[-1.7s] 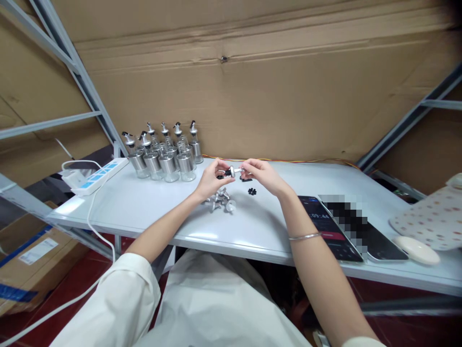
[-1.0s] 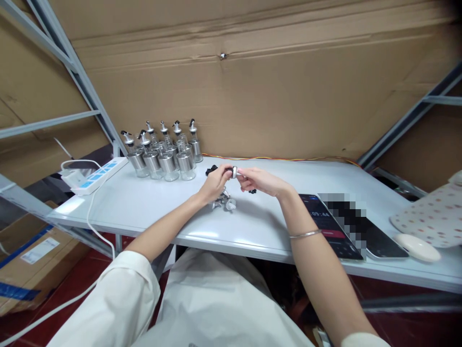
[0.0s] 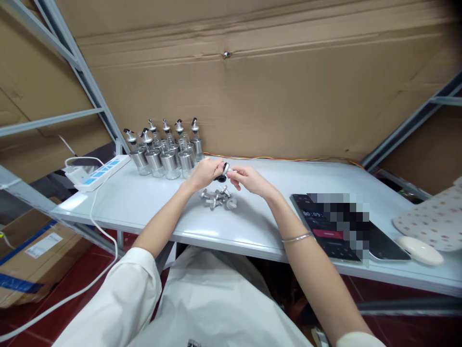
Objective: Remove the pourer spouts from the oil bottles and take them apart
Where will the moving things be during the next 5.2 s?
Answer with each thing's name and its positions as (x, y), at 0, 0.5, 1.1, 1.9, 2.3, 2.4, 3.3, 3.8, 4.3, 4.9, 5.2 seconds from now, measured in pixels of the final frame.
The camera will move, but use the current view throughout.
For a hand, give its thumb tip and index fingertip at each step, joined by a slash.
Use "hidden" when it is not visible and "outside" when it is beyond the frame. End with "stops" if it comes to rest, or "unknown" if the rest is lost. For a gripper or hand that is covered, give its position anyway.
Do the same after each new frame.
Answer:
silver pourer spout: (227, 169) (224, 166) (229, 166) (249, 150) (241, 160) (239, 162) (225, 191) stops
black rubber stopper: (223, 168) (220, 166) (225, 165) (205, 175) (208, 172) (208, 173) hidden hidden hidden (203, 173) (203, 173)
left hand: (222, 164)/(218, 172) (222, 156)/(214, 172) (227, 162)/(225, 166) (203, 176)/(209, 171) (203, 174)/(209, 172) (203, 174)/(210, 171) (206, 176)/(208, 176) (218, 181)/(223, 185) (217, 181)/(218, 183) (155, 140)/(149, 138) (150, 144)/(147, 141)
right hand: (225, 173)/(233, 181) (226, 170)/(227, 174) (231, 165)/(234, 174) (250, 150)/(245, 159) (242, 163)/(242, 166) (241, 166)/(242, 167) (230, 194)/(226, 194) (241, 213)/(230, 191) (233, 211)/(226, 193) (233, 189)/(234, 181) (232, 182)/(234, 177)

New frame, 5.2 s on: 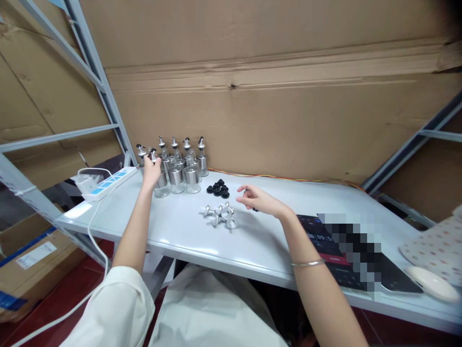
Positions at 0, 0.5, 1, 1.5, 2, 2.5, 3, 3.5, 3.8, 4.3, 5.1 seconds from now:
glass oil bottle with steel sleeve: (160, 180) (192, 221) (245, 254) (250, 255) (250, 256) (252, 255) (251, 250) (196, 215) (155, 172) (161, 174) (163, 175)
silver pourer spout: (154, 157) (188, 189) (252, 217) (254, 214) (254, 217) (257, 214) (276, 203) (283, 215) (275, 213) (266, 210) (250, 222)
black rubber stopper: hidden hidden hidden hidden hidden hidden (272, 211) (281, 220) (274, 220) (264, 215) (248, 228)
black spout lever: (152, 151) (187, 180) (255, 207) (257, 205) (260, 207) (259, 200) (278, 191) (282, 207) (274, 206) (267, 209) (256, 212)
left hand: (159, 158)/(156, 155) (193, 194)/(192, 188) (258, 231)/(257, 207) (258, 222)/(265, 209) (258, 226)/(263, 211) (263, 224)/(262, 207) (263, 227)/(268, 211) (183, 181)/(189, 180) (141, 143)/(143, 149) (156, 153)/(156, 154) (253, 234)/(245, 216)
right hand: (235, 200)/(238, 195) (240, 191)/(239, 189) (256, 212)/(238, 207) (258, 209)/(241, 214) (262, 211)/(241, 213) (262, 199)/(247, 212) (286, 188)/(271, 201) (284, 204)/(282, 212) (278, 202)/(274, 211) (269, 205)/(265, 207) (254, 213)/(254, 214)

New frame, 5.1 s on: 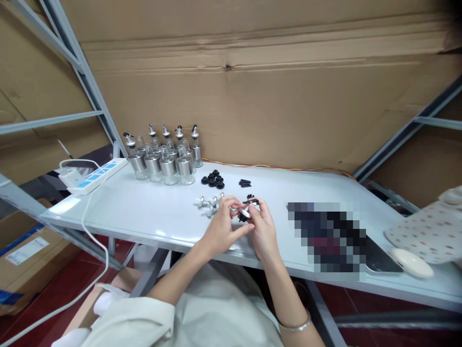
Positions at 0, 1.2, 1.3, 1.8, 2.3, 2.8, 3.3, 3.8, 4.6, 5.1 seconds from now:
silver pourer spout: (245, 212) (230, 221) (229, 222) (231, 224) (237, 231) (234, 228) (234, 226) (233, 227) (236, 181) (234, 182)
black rubber stopper: (243, 218) hidden hidden hidden hidden hidden hidden hidden (231, 185) (228, 186)
black spout lever: (251, 202) (233, 213) (232, 214) (232, 219) (240, 215) (239, 216) (238, 177) (246, 184) hidden hidden
small black spout tip cap: hidden hidden hidden hidden hidden hidden (237, 214) (237, 215) (242, 178) (239, 178)
left hand: (248, 224)/(240, 206) (238, 227)/(230, 217) (239, 225)/(233, 218) (233, 230)/(232, 233) (242, 235)/(235, 235) (241, 232)/(235, 235) (242, 231)/(234, 233) (242, 231)/(234, 232) (241, 193)/(233, 183) (237, 191)/(231, 187)
right hand: (249, 203)/(249, 204) (231, 221)/(234, 207) (231, 223)/(233, 209) (231, 226)/(227, 209) (240, 216)/(236, 225) (243, 215)/(235, 216) (247, 174)/(239, 176) (253, 186)/(249, 186) (242, 181)/(242, 187) (236, 177)/(242, 187)

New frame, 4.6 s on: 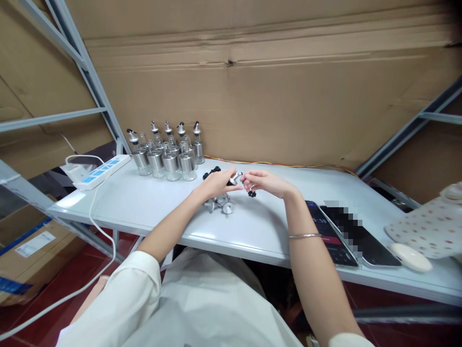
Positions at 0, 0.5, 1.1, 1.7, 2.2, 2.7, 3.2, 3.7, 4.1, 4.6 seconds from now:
silver pourer spout: (237, 177) (235, 178) (233, 173) (233, 173) (233, 171) (228, 167) (229, 167) stops
small black spout tip cap: (243, 174) (240, 175) (239, 173) hidden hidden (244, 165) (251, 180) (252, 192) (250, 193) (250, 196)
left hand: (241, 189)/(234, 180) (238, 187)/(232, 183) (234, 180)/(235, 175) (233, 174)/(233, 177) (234, 172)/(232, 173) (230, 168)/(229, 166) (231, 168)/(229, 167) (232, 170)/(230, 168) stops
right hand: (243, 177)/(243, 183) (238, 172)/(243, 183) (236, 169)/(249, 177) (234, 169)/(241, 180) (237, 165)/(241, 176) (242, 161)/(248, 174) (252, 183)/(251, 182) (261, 199)/(251, 193) (251, 198)/(246, 193) (252, 201)/(247, 198)

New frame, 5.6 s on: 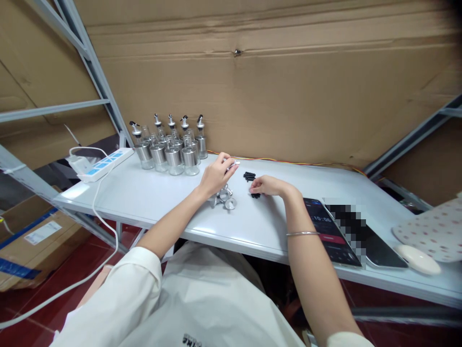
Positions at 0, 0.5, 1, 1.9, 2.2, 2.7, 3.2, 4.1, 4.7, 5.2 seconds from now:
silver pourer spout: (235, 164) (237, 165) (242, 170) (244, 172) (239, 170) (232, 164) (235, 163) (261, 148) (240, 163) (217, 177)
black rubber stopper: hidden hidden (236, 171) (237, 171) (234, 169) (229, 163) (230, 163) (215, 166) (217, 169) hidden
left hand: (237, 166)/(234, 167) (238, 168)/(237, 169) (242, 177)/(240, 166) (238, 174)/(237, 172) (233, 167)/(230, 173) (230, 156)/(223, 170) (233, 155)/(228, 168) (214, 168)/(217, 164) (215, 168)/(219, 168) (219, 166)/(220, 172)
right hand: (250, 192)/(251, 194) (250, 164)/(253, 171) (241, 163)/(247, 175) (242, 169)/(247, 180) (238, 170)/(243, 180) (234, 166)/(233, 171) (235, 165)/(235, 170) (264, 146)/(259, 159) (240, 165)/(241, 171) (220, 180)/(221, 180)

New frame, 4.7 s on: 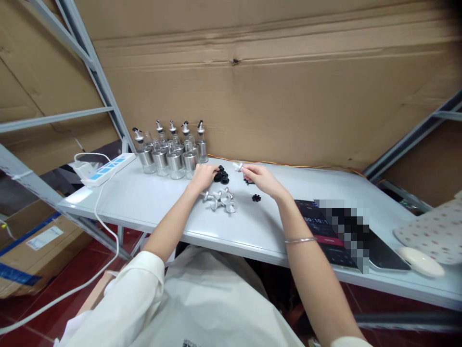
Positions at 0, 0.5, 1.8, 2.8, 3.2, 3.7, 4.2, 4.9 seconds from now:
silver pourer spout: (239, 167) (218, 181) (205, 185) stops
glass oil bottle with steel sleeve: (146, 159) (146, 159) (146, 159) (146, 164) (170, 189) (239, 223) (247, 228) (248, 230)
silver pourer spout with black lever: (139, 135) (139, 135) (139, 135) (135, 140) (160, 158) (246, 186) (253, 188) (255, 186)
left hand: (216, 171)/(219, 172) (219, 170)/(221, 175) (169, 148)/(166, 141) (141, 139)/(140, 141) (163, 163)/(166, 166) (247, 195)/(251, 182) (256, 201)/(260, 189) (260, 201)/(259, 200)
right hand: (240, 169)/(241, 175) (220, 183)/(222, 184) (229, 173)/(226, 174) (231, 171)/(227, 172) (238, 166)/(233, 167) (250, 187)/(238, 176) (254, 186)/(243, 188) (259, 180)/(246, 184)

